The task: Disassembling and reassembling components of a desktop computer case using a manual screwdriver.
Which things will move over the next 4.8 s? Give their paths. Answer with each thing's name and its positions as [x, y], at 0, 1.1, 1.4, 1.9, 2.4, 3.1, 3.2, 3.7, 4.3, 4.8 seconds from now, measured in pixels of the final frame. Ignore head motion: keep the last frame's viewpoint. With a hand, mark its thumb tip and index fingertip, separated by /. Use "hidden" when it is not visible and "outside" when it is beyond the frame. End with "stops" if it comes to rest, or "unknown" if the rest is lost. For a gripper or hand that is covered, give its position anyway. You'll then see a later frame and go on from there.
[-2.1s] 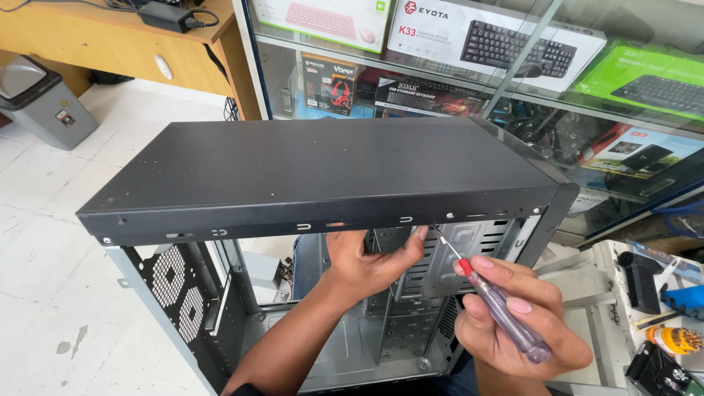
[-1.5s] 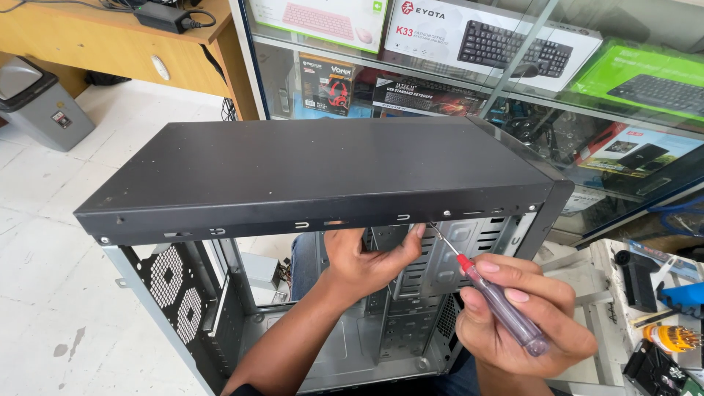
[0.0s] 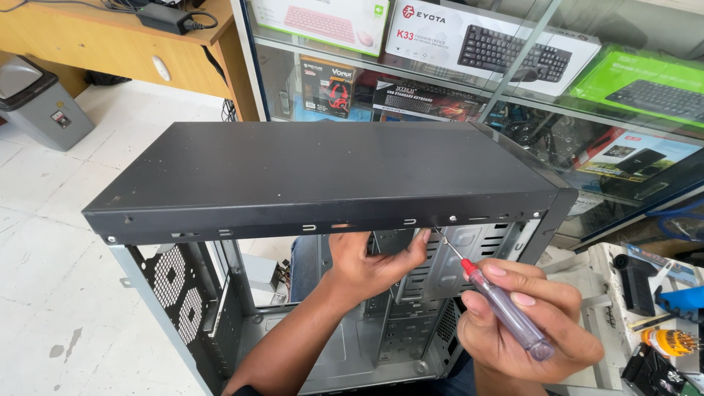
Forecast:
screwdriver with clear handle and red collar: [493, 295] [495, 293] [491, 291] [485, 286] [481, 288] [480, 289] [480, 283] [477, 283] [493, 275] [492, 270]
right hand: [479, 298]/[530, 307] [476, 296]/[540, 307] [523, 351]/[544, 310] [493, 315]/[528, 332] [512, 344]/[554, 340] [508, 363]/[564, 347] [525, 350]/[531, 330] [511, 358]/[524, 321] [547, 336]/[551, 305] [544, 326]/[546, 292]

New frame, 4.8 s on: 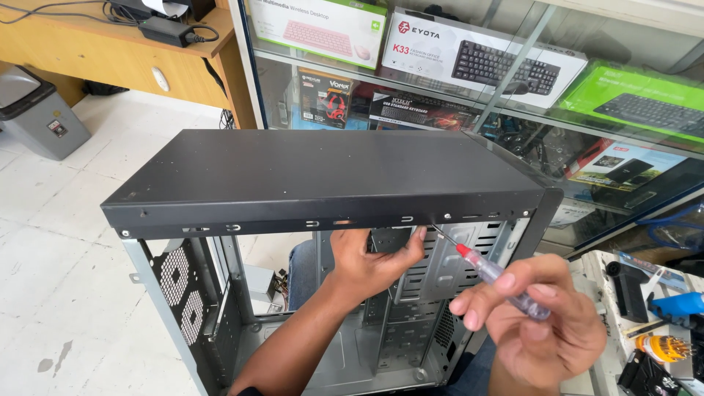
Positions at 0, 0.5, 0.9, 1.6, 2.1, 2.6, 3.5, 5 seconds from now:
screwdriver with clear handle and red collar: [487, 271] [485, 265] [487, 272] [487, 272] [479, 270] [468, 275] [477, 271] [468, 273]
right hand: [538, 324]/[539, 291] [534, 319]/[534, 285] [503, 313]/[562, 298] [529, 319]/[533, 292] [524, 319]/[526, 292] [504, 328]/[502, 319] [499, 313]/[513, 288] [494, 329]/[501, 316]

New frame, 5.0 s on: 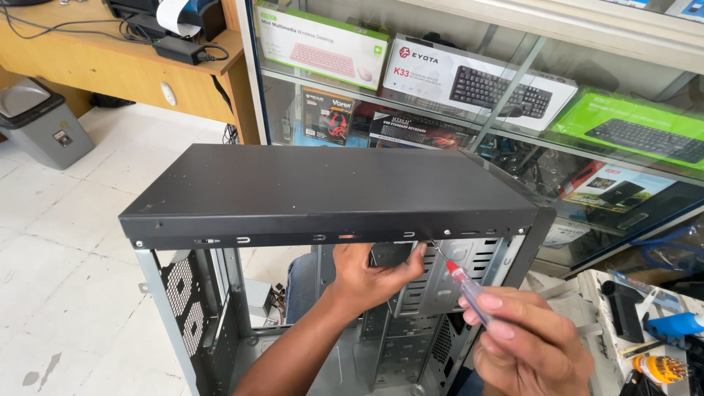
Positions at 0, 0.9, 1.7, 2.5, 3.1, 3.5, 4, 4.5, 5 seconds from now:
black desktop computer case: [336, 252] [326, 253] [322, 252] [355, 250] [399, 220] [460, 242] [539, 305] [550, 311] [510, 300]
screwdriver with clear handle and red collar: [464, 284] [466, 281] hidden hidden hidden hidden hidden [456, 381] outside
left hand: [419, 241]/[402, 232] [410, 237]/[387, 240] [360, 223]/[340, 203] [422, 180]/[395, 141] [412, 130]/[418, 137] [417, 157]/[417, 175] [557, 220]/[493, 201] [570, 205]/[518, 178] [556, 209]/[513, 180]
right hand: [489, 338]/[495, 325] [481, 314]/[517, 312] [471, 241]/[460, 240] [496, 269]/[460, 255] [418, 340]/[402, 342] unknown

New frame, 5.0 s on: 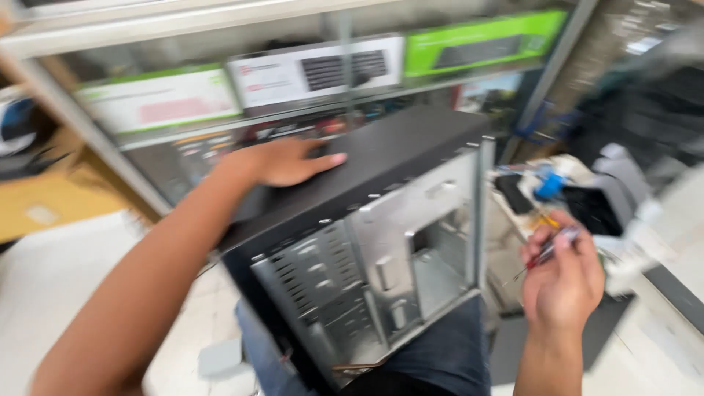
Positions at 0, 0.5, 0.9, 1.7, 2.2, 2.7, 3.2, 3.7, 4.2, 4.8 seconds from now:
black desktop computer case: [363, 242] [358, 218] [360, 215] [361, 217] [361, 217] [365, 215] [360, 217] [357, 213] [367, 219] [375, 229]
screwdriver with clear handle and red collar: [544, 254] [671, 279] [638, 259] [619, 242] [625, 240] [633, 208] [631, 259] [634, 261] [597, 238] [421, 212]
small silver screw: hidden hidden hidden hidden hidden hidden hidden hidden [543, 234] [363, 190]
left hand: [343, 156]/[328, 144] [312, 198]/[324, 149] [312, 192]/[324, 149] [314, 194]/[326, 151] [314, 194]/[326, 151] [323, 193]/[332, 151] [315, 196]/[327, 149] [307, 194]/[324, 147] [327, 193]/[333, 150] [338, 190]/[333, 147]
right hand: [562, 240]/[556, 221] outside/[701, 282] [650, 252]/[658, 255] [625, 232]/[630, 236] [631, 231]/[636, 237] [654, 198]/[650, 206] [643, 246]/[645, 257] [640, 252]/[644, 261] [613, 235]/[609, 236] [429, 217]/[440, 208]

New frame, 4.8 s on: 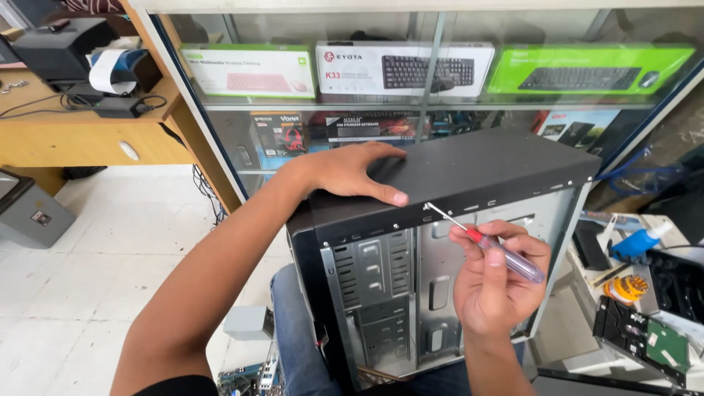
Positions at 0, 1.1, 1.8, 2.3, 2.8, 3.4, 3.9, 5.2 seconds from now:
screwdriver with clear handle and red collar: [486, 243] [467, 235] [468, 236] [465, 238] [467, 238] [467, 233] [476, 238] [443, 263]
small silver screw: [428, 205] [412, 193] [413, 193] [413, 192] [416, 192] [412, 194] [418, 201] [406, 228]
left hand: [403, 199]/[404, 153] [412, 204]/[405, 155] [414, 202]/[406, 154] [415, 198]/[405, 155] [413, 197]/[405, 154] [413, 186]/[405, 156] [411, 183]/[403, 155] [411, 199]/[403, 156]
right hand: [495, 251]/[509, 245] [474, 240]/[490, 243] [473, 241]/[490, 245] [468, 243]/[485, 248] [470, 242]/[488, 247] [471, 237]/[492, 238] [481, 244]/[505, 244] [427, 264]/[456, 268]

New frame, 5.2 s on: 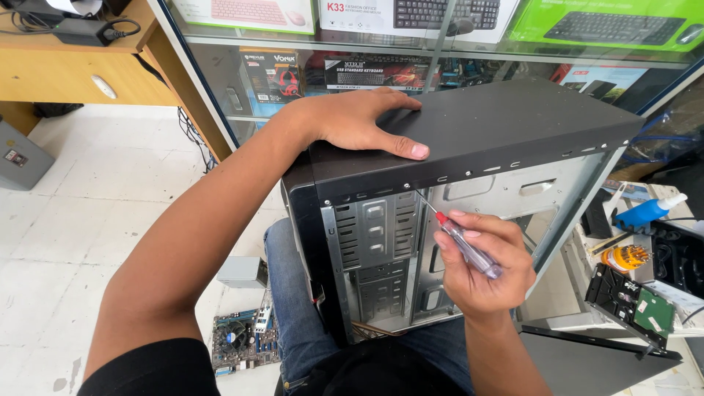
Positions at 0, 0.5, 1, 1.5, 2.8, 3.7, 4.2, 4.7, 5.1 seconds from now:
right hand: [438, 233]/[470, 239] [427, 234]/[461, 240] [435, 231]/[454, 241] [433, 230]/[455, 240] [425, 228]/[459, 233] [472, 273]/[465, 238] [481, 278]/[469, 248] [449, 267]/[463, 264] [473, 252]/[491, 253]

